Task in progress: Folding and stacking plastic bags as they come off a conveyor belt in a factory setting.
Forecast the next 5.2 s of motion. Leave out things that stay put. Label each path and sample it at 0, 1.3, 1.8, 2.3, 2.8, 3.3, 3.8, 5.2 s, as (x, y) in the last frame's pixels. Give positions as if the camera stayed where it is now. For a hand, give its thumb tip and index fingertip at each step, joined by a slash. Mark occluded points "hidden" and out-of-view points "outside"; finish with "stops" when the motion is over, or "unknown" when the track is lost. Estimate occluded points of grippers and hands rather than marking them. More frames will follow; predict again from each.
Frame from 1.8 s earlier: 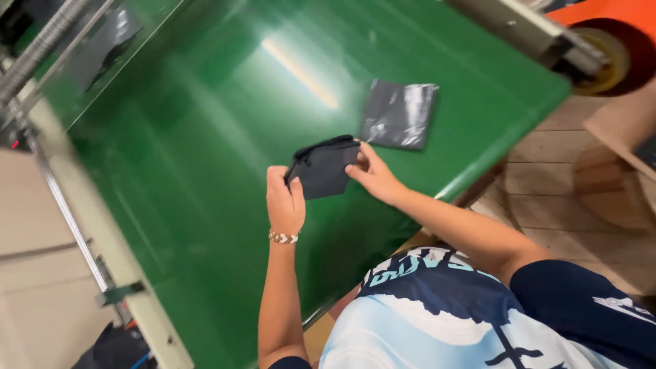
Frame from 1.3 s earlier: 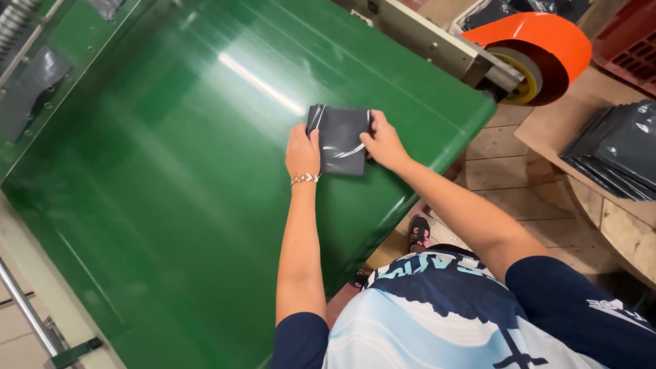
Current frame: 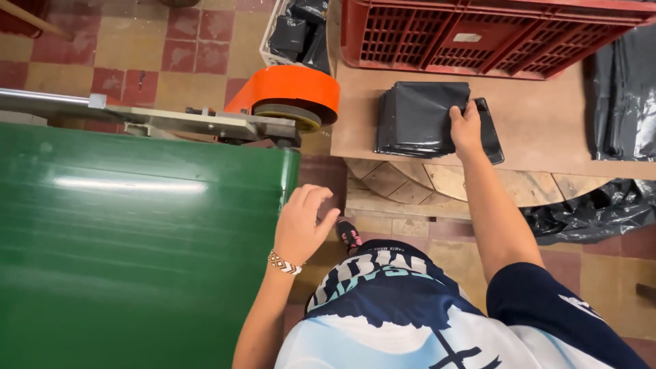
folded black plastic bag: (429, 115) (406, 120) hidden hidden hidden hidden hidden hidden
left hand: (338, 209)/(329, 196) (313, 254)/(306, 247) (260, 363)/(257, 363) outside outside unknown
right hand: (452, 108)/(463, 99) (388, 128)/(392, 84) unknown

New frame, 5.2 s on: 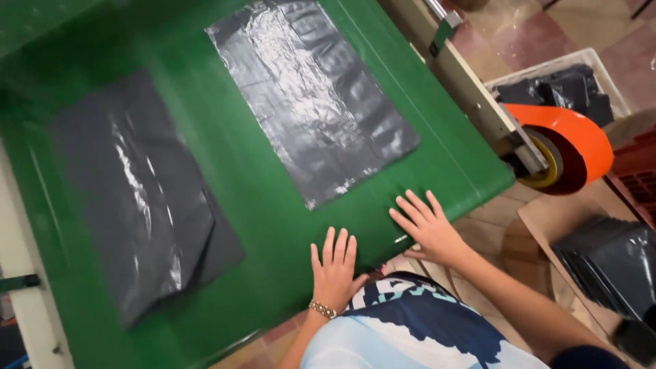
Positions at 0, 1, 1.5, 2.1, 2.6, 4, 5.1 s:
black plastic bag: (312, 100) (336, 164) (325, 157) (326, 164) (328, 174) (369, 166) (352, 167)
black plastic bag: (144, 195) (144, 195) (144, 195) (144, 195) (144, 195) (144, 195) (179, 268)
left hand: (367, 278)/(354, 238) (268, 168)/(263, 165) (247, 140)/(242, 143) (251, 159)/(289, 155) (287, 200)/(261, 189) (348, 157)/(338, 164) (205, 316)/(217, 315)
right hand: (406, 256)/(391, 211) (366, 113)/(362, 103) (322, 96)/(322, 82) (334, 110)/(335, 103) (380, 174)/(377, 165) (387, 172)/(379, 172) (279, 324)/(254, 308)

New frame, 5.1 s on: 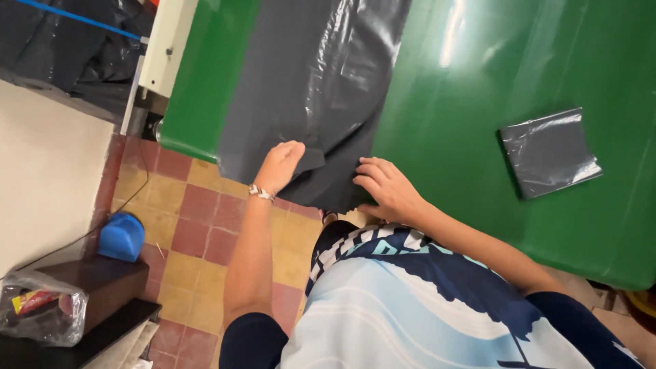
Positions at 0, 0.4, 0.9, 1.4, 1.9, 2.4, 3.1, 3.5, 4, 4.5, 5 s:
black plastic bag: (318, 87) (315, 89) (323, 72) (331, 53) (351, 50) (347, 43) (327, 49) (334, 55) (336, 57) (347, 83) (344, 71)
left hand: (302, 145)/(306, 153) (334, 194)/(326, 178) (276, 179)/(283, 162) outside outside outside (277, 15)/outside (319, 48)/(315, 2) (277, 67)/(273, 68) (314, 37)/(319, 64) (338, 40)/(329, 33)
right hand: (355, 209)/(354, 179) (341, 204)/(344, 172) (329, 189)/(317, 179) (383, 23)/(387, 17) outside outside (367, 65)/(369, 60) (317, 49)/(341, 6) (297, 92)/(295, 45) (358, 90)/(353, 86) (358, 76)/(350, 81)

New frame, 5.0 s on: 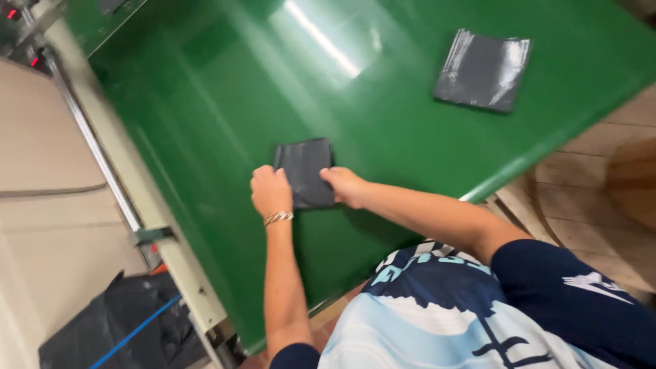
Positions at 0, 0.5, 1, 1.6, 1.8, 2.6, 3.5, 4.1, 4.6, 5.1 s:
black plastic bag: (304, 174) (435, 94) (466, 81) outside outside outside hidden hidden hidden hidden
left hand: (281, 171)/(273, 174) (409, 88)/(396, 93) (450, 64)/(434, 67) outside outside outside outside outside outside/(638, 145) outside
right hand: (316, 173)/(315, 179) (465, 101)/(493, 66) (498, 81)/(525, 47) outside outside outside outside outside outside outside

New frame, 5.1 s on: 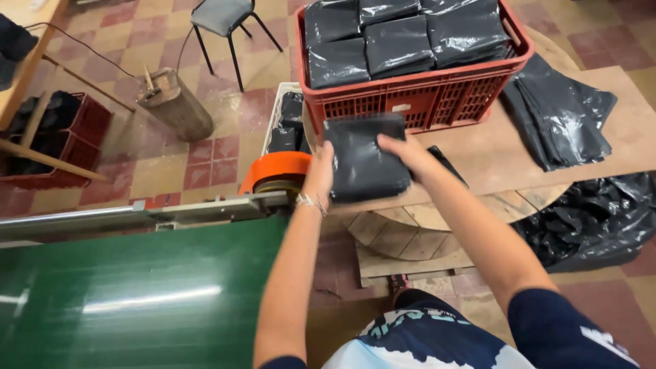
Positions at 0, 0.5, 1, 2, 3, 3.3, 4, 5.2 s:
stack of folded black bags: (367, 157) (343, 39) (345, 28) (329, 2) hidden hidden hidden hidden
black plastic bag: hidden hidden hidden (193, 328) (193, 328) (193, 328) (190, 366) outside
left hand: (331, 132)/(327, 138) (322, 31)/(307, 48) (339, 32)/(313, 43) (336, 27)/(329, 22) (344, 293)/(312, 276) outside/(272, 358) outside outside
right hand: (369, 138)/(380, 129) (349, 20)/(358, 32) (349, 10)/(362, 30) outside unknown

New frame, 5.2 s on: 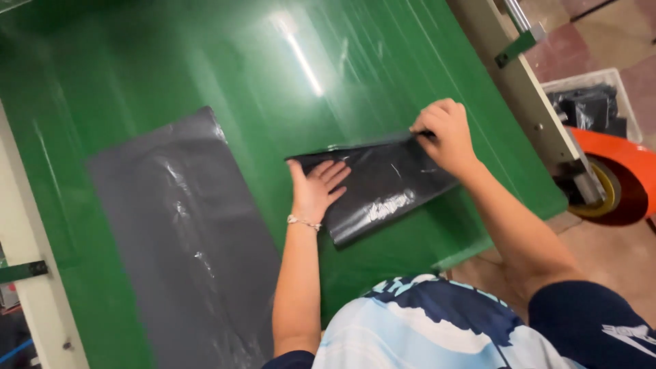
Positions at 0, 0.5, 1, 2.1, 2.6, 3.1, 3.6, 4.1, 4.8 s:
black plastic bag: (377, 187) (376, 188) (398, 193) (416, 180) stops
black plastic bag: (190, 251) (190, 251) (190, 251) (190, 251) (203, 257) (204, 239) (207, 258) (198, 247) (210, 188)
left hand: (289, 158)/(334, 160) (320, 210)/(297, 198) (376, 249)/(363, 248) (342, 263)/(315, 253) (273, 320)/(261, 321) (240, 318)/(238, 308) (248, 319)/(234, 301) (247, 306)/(247, 283) (137, 215)/(135, 221)
right hand: (414, 136)/(415, 132) (438, 193)/(435, 190) (388, 241)/(376, 229) (461, 210)/(460, 202) (397, 295)/(388, 288) (324, 332)/(316, 319) (298, 366)/(287, 336) (272, 349)/(270, 340) (184, 115)/(198, 112)

